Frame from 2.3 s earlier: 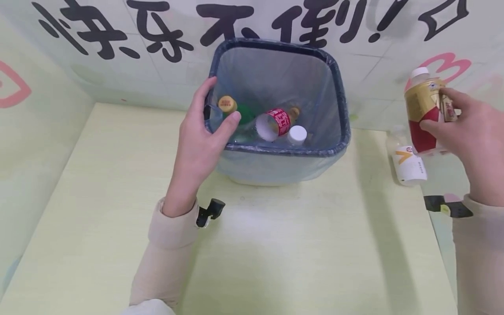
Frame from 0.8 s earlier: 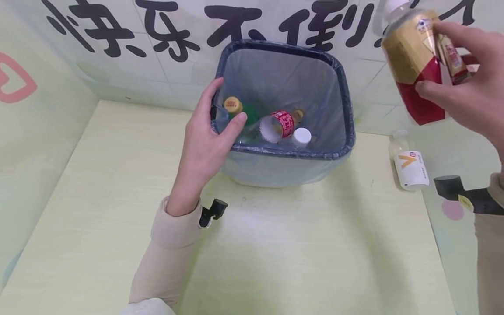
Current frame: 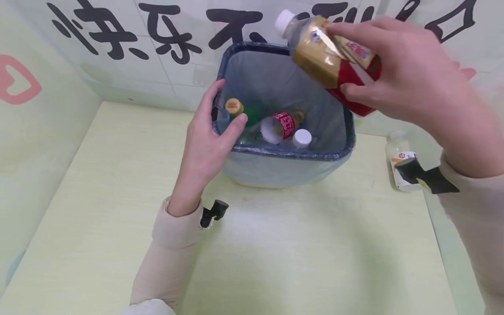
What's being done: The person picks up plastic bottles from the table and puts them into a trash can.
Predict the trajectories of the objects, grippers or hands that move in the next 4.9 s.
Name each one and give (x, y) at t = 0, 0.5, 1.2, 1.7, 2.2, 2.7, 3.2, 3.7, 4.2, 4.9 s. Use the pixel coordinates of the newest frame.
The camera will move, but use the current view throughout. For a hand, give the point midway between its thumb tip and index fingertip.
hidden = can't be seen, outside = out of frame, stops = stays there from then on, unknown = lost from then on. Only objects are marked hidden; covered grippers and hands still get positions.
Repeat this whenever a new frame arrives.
red and gold labeled bottle: (332, 61) (297, 68) (283, 95) stops
right hand: (330, 65) (300, 74) (295, 59) (320, 76) (361, 85) (385, 101) (397, 110) (404, 121) (407, 130) (401, 143)

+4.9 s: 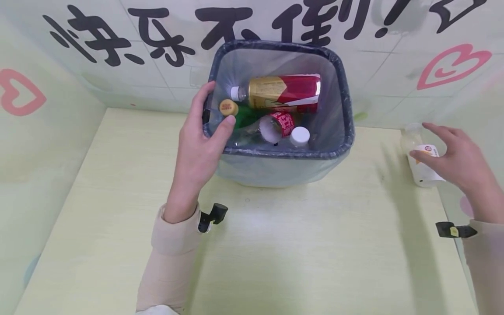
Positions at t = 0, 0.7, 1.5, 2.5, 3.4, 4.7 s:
clear bottle with white and orange label: (421, 157) (423, 155) (419, 156) (418, 153) (428, 138) (439, 126)
right hand: (409, 136) (412, 147) (412, 157) (411, 152) (418, 136) (430, 128)

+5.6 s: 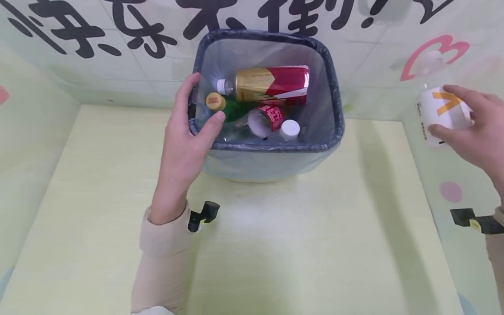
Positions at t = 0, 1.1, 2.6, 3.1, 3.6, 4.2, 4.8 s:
clear bottle with white and orange label: (441, 101) (439, 73) hidden hidden (312, 63) (275, 74) (262, 108)
right hand: (434, 106) (434, 82) unknown

